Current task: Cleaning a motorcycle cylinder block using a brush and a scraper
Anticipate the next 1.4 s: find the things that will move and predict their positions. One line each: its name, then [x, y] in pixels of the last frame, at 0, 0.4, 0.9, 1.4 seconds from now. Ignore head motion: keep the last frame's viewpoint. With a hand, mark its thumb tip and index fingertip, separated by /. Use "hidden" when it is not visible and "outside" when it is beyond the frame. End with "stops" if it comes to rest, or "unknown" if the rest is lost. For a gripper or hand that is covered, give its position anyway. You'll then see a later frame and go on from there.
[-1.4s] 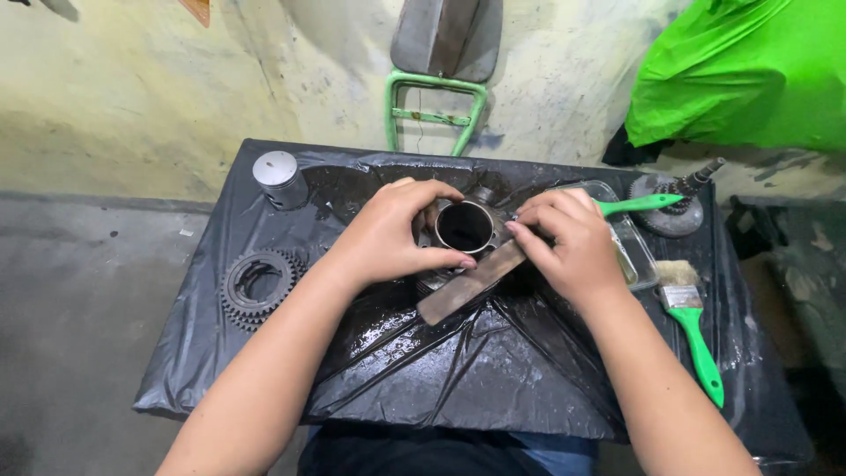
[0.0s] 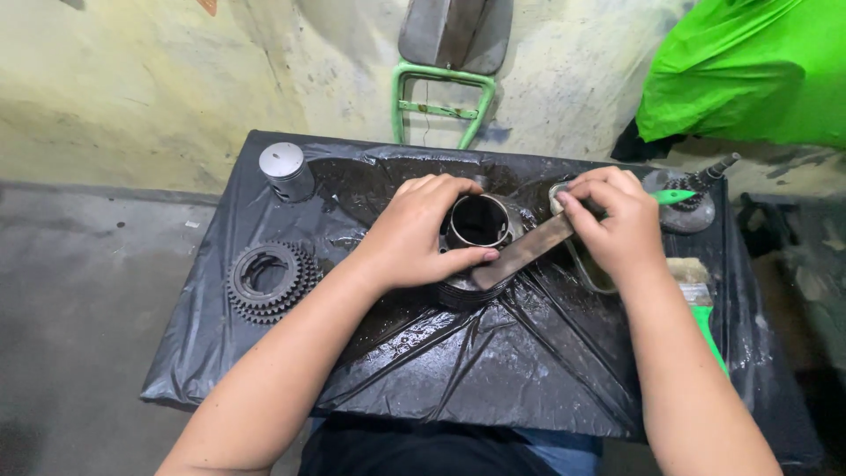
flat metal scraper: [529, 247] [528, 248] [511, 259] [494, 272]
right hand: [562, 195]/[569, 202] [561, 197]/[570, 202] [545, 202]/[555, 208] [531, 210]/[538, 220]

